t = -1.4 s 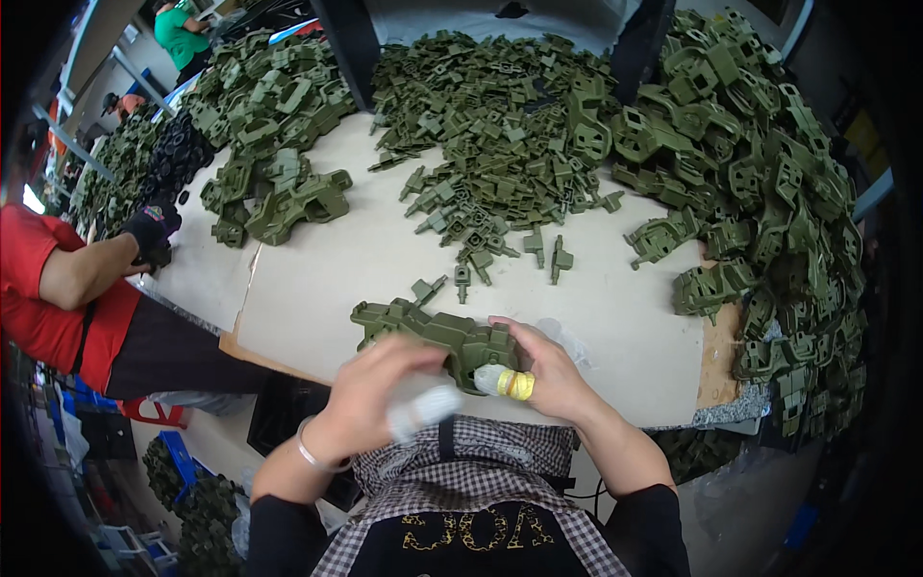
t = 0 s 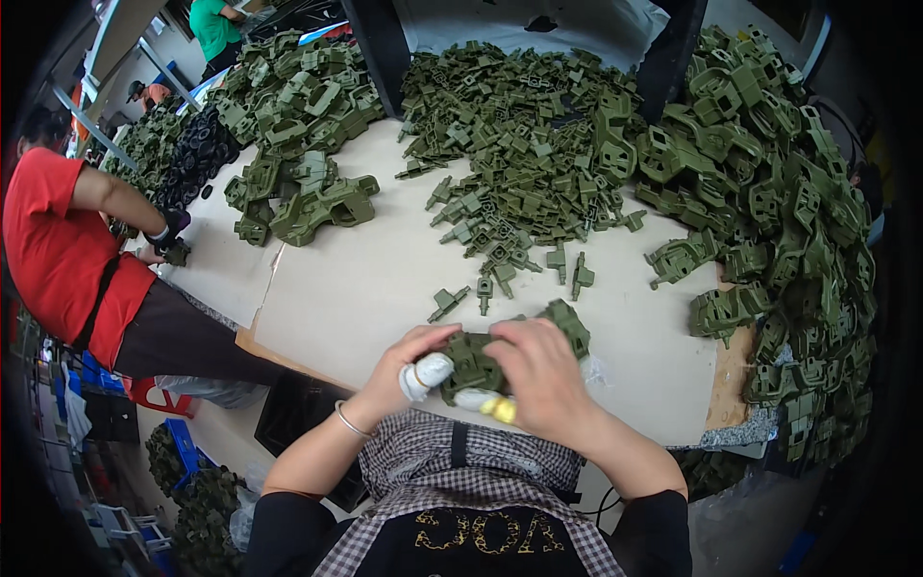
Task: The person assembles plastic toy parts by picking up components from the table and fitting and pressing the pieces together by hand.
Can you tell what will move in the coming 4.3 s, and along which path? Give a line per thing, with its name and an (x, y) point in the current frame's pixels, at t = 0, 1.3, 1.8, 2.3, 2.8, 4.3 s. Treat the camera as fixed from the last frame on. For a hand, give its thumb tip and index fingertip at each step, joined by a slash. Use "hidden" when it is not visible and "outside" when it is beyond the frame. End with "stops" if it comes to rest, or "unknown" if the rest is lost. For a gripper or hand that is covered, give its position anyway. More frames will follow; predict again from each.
green toy car body: (512, 351) (493, 353) (434, 268) (259, 188) stops
green toy car half shell: (682, 257) (682, 257) (682, 257) (687, 253) (632, 322) (632, 322)
green toy car half shell: (678, 206) (678, 206) (678, 206) (678, 206) (691, 217) (455, 410)
left hand: (450, 371)/(457, 330) (451, 351)/(458, 328) (346, 250)/(368, 244) (347, 237)/(375, 232) (504, 314)/(517, 300) (425, 369)/(466, 367)
right hand: (492, 383)/(497, 344) (498, 347)/(488, 308) (626, 358)/(637, 326) (647, 289)/(665, 253) (689, 264)/(698, 240) (503, 378)/(498, 339)

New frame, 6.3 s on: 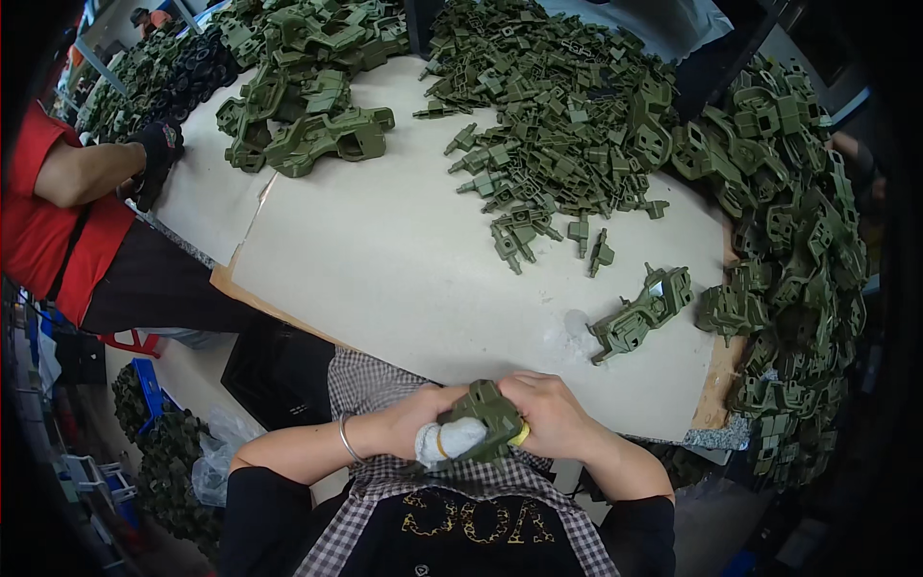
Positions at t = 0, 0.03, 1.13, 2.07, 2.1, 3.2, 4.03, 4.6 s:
green toy car half shell: (640, 313) (640, 313) (640, 313) (640, 313) (640, 313) (640, 313) (642, 360) (469, 336)
green toy car half shell: (473, 424) (473, 421) (429, 297) (583, 353) (581, 350) (444, 318) (442, 301) (426, 320)
left hand: (476, 447)/(492, 411) (475, 441)/(490, 408) (374, 337)/(418, 322) (524, 408)/(504, 351) (525, 409)/(503, 348) (437, 346)/(464, 299) (405, 282)/(466, 271) (405, 326)/(452, 274)
right hand: (496, 419)/(501, 403) (491, 416)/(499, 401) (540, 275)/(540, 242) (535, 349)/(533, 321) (536, 349)/(533, 320) (582, 372)/(598, 329) (628, 407)/(667, 370) (477, 407)/(516, 328)

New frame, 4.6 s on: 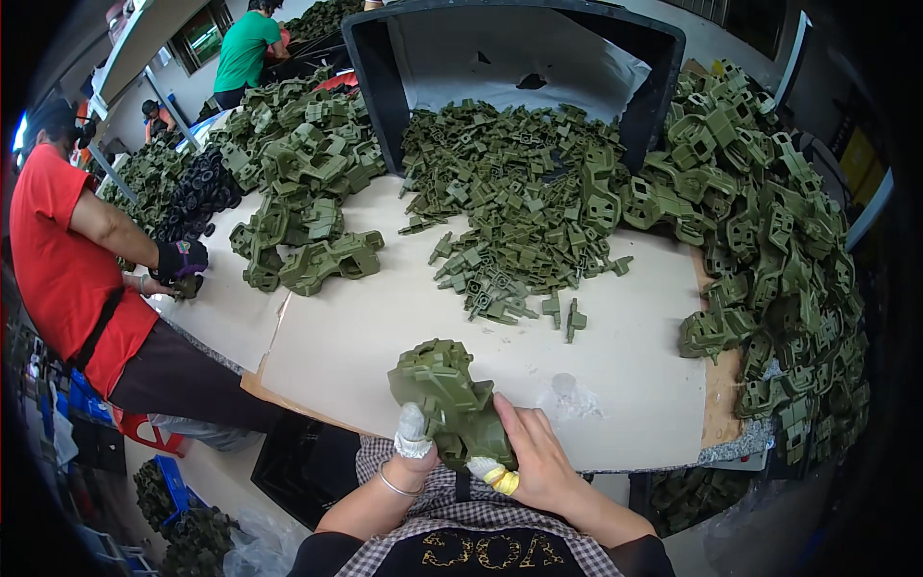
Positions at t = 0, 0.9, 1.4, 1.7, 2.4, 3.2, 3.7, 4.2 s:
green toy car half shell: (464, 407) (510, 422) (501, 420) (491, 420) (501, 395) (497, 391) (510, 372) (529, 370)
green toy car half shell: (430, 401) (471, 424) (470, 422) (461, 422) (500, 410) (498, 406) (507, 386) (525, 384)
left hand: (410, 405)/(446, 361) (485, 416)/(488, 379) (471, 404)/(488, 378) (467, 401)/(486, 376) (502, 397)/(501, 343) (493, 395)/(506, 356) (448, 387)/(453, 346) (460, 397)/(464, 352)
right hand: (484, 466)/(502, 394) (498, 427)/(523, 360) (488, 425)/(510, 360) (482, 418)/(504, 355) (540, 413)/(533, 369) (534, 405)/(528, 362) (517, 394)/(528, 341) (485, 389)/(480, 346)

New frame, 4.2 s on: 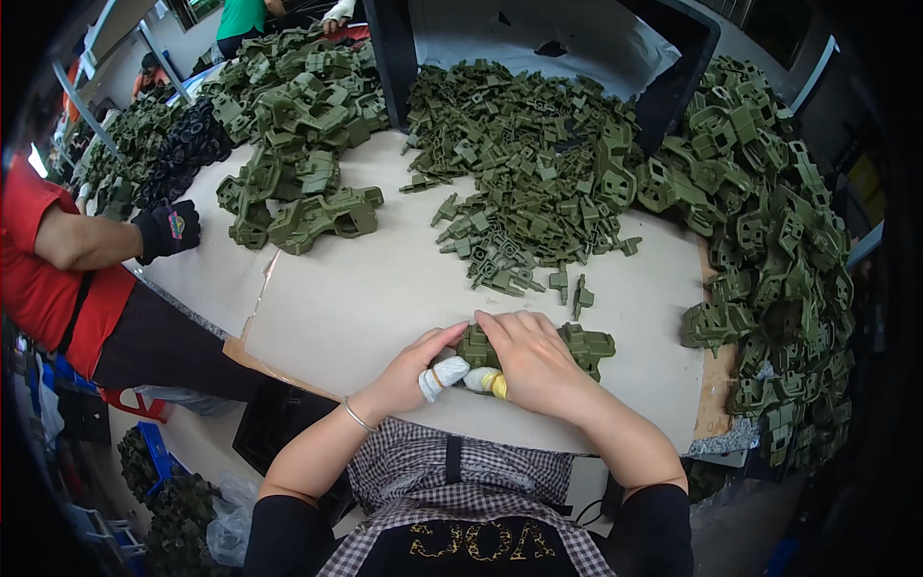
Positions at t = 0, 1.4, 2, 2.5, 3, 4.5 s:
green toy car half shell: (534, 348) (529, 349) (548, 406) (554, 418) (681, 353) (681, 353)
green toy car half shell: (531, 362) (515, 347) (521, 411) (516, 418) (443, 397) (507, 466)
left hand: (460, 371)/(466, 323) (524, 343)/(517, 315) (538, 423)/(530, 362) (522, 424)/(515, 369) (406, 339)/(462, 349) (497, 465)/(511, 442)
right hand: (488, 365)/(487, 319) (539, 444)/(533, 405) (542, 397)/(575, 346) (547, 406)/(559, 351) (597, 320)/(604, 284) (530, 458)/(528, 438)

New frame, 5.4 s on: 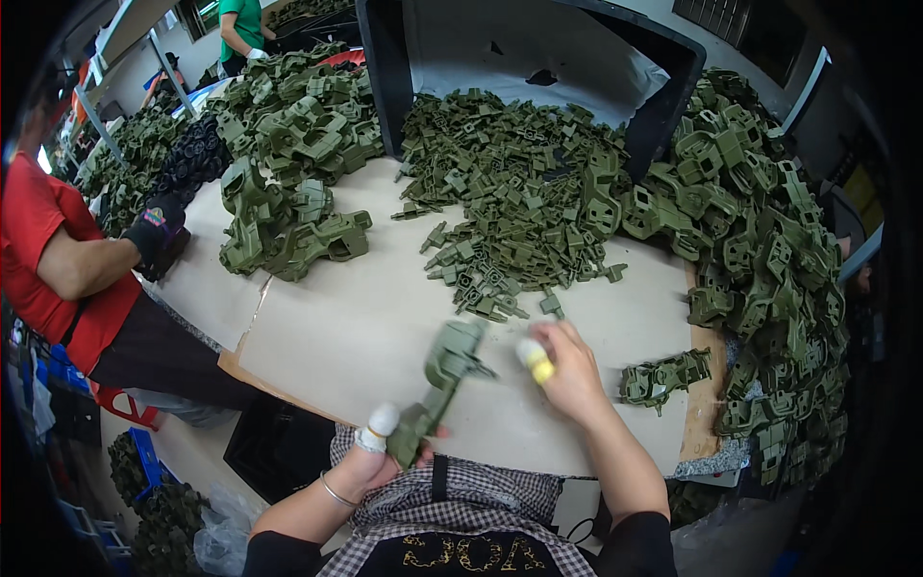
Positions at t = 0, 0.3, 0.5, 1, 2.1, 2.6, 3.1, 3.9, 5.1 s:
green toy car half shell: (665, 378) (665, 378) (665, 378) (665, 378) (665, 365) (598, 339) (568, 321) (466, 396) (462, 386)
green toy car half shell: (437, 389) (407, 371) (418, 359) (507, 405) (415, 395) (420, 401) (395, 404) (426, 394) (426, 390)
small green plastic peg part: hidden (549, 304) (518, 364) hidden hidden hidden hidden hidden hidden
left hand: (396, 413)/(437, 414) (360, 393)/(403, 393) (357, 390)/(408, 389) (455, 452)/(441, 392) (388, 396)/(429, 365) (393, 404)/(432, 373) (368, 404)/(411, 372) (402, 397)/(448, 358) (454, 401)/(456, 373)
right hand: (526, 356)/(529, 334) (531, 332)/(535, 315) (530, 395)/(527, 376) (460, 453)/(461, 433) (626, 408)/(641, 383) (592, 404)/(634, 367) (553, 392)/(569, 353) (465, 467)/(510, 402) (463, 457)/(494, 388)

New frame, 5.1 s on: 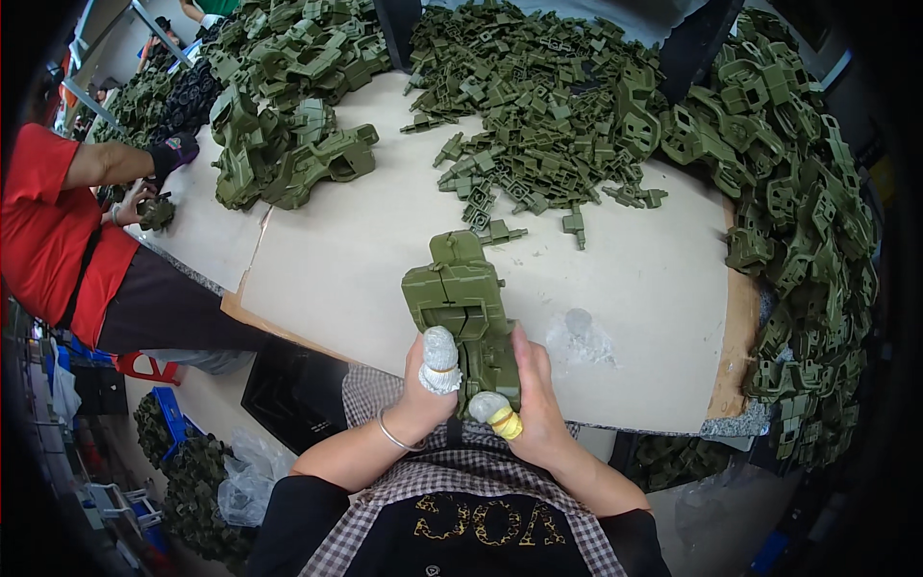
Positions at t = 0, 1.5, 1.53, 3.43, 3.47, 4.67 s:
green toy car half shell: (480, 320) (519, 302) (519, 298) (507, 324) (507, 324) (539, 315)
green toy car half shell: (440, 325) (483, 303) (481, 300) (504, 341) (504, 341) (535, 333)
left hand: (471, 338)/(474, 304) (495, 321)/(484, 285) (495, 320)/(483, 285) (522, 337)/(530, 303) (522, 337)/(530, 302) (473, 338)/(474, 295)
right hand: (480, 401)/(517, 323) (506, 384)/(541, 317) (506, 382)/(541, 315) (539, 359)/(546, 297) (540, 358)/(548, 296) (523, 321)/(520, 275)

